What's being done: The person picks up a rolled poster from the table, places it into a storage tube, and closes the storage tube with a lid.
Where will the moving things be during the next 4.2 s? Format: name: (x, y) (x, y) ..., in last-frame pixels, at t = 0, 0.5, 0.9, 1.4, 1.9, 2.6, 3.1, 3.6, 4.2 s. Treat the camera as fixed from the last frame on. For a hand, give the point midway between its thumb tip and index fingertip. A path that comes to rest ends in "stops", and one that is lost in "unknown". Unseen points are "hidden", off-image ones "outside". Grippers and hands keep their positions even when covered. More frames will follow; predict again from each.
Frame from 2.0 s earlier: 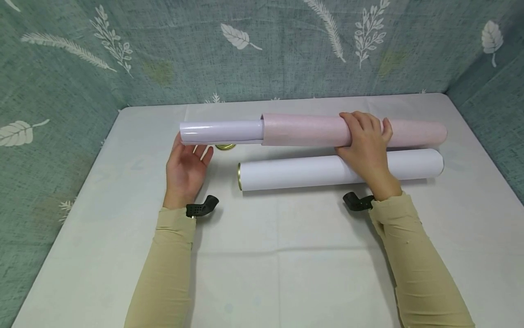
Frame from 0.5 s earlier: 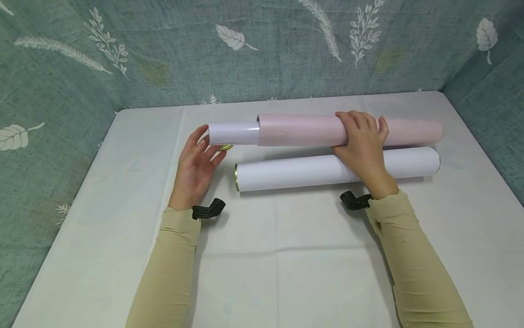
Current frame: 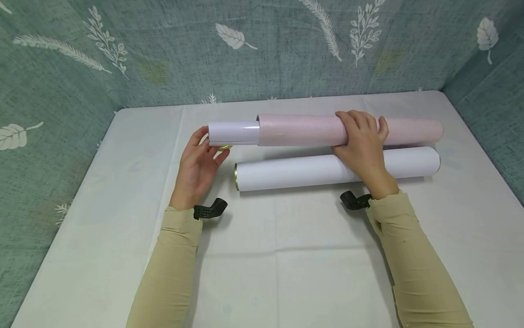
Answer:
rolled white poster: (234, 133) (236, 136) (236, 138) (240, 139) (240, 142) (242, 143) (243, 144) (247, 146) (249, 143)
left hand: (202, 134) (206, 138) (209, 139) (217, 142) (219, 144) (223, 146) (226, 148) (234, 150) (238, 150)

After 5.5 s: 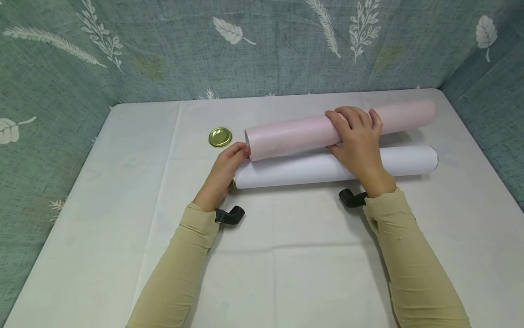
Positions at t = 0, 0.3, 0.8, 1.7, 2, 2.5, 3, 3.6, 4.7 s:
gold metal lid: (220, 137) (220, 137) (220, 137) (220, 137) (220, 137) (221, 138) (220, 149) (206, 153) (205, 147)
left hand: (243, 150) (242, 152) (241, 152) (201, 134) (202, 131) (218, 135) (217, 146) (204, 147) (203, 142)

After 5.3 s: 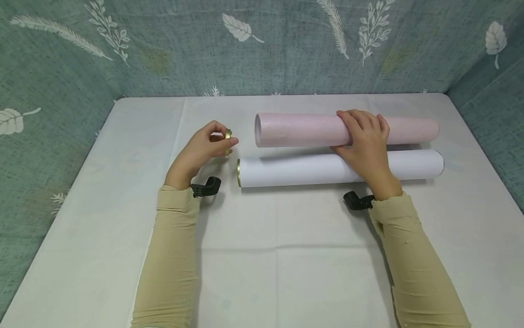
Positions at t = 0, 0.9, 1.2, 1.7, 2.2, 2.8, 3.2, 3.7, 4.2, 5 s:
gold metal lid: (228, 142) (250, 131) (256, 129) (256, 128) (256, 128) (257, 129) stops
left hand: (222, 140) (244, 129) (249, 127) (250, 131) (247, 124) (250, 126) stops

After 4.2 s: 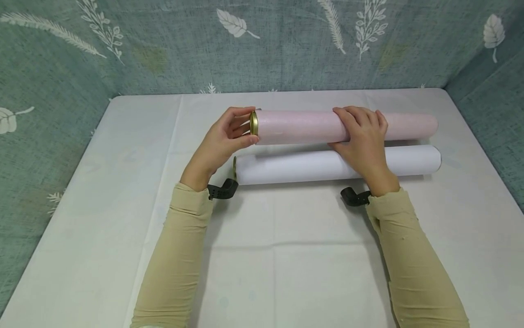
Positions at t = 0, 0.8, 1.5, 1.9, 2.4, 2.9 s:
pink storage tube: (346, 127) (346, 126) (342, 126) (333, 124) (329, 124) hidden
gold metal lid: (254, 126) (254, 126) (249, 126) (240, 123) (236, 125) hidden
left hand: (247, 125) (248, 125) (245, 123) (235, 131) (231, 134) unknown

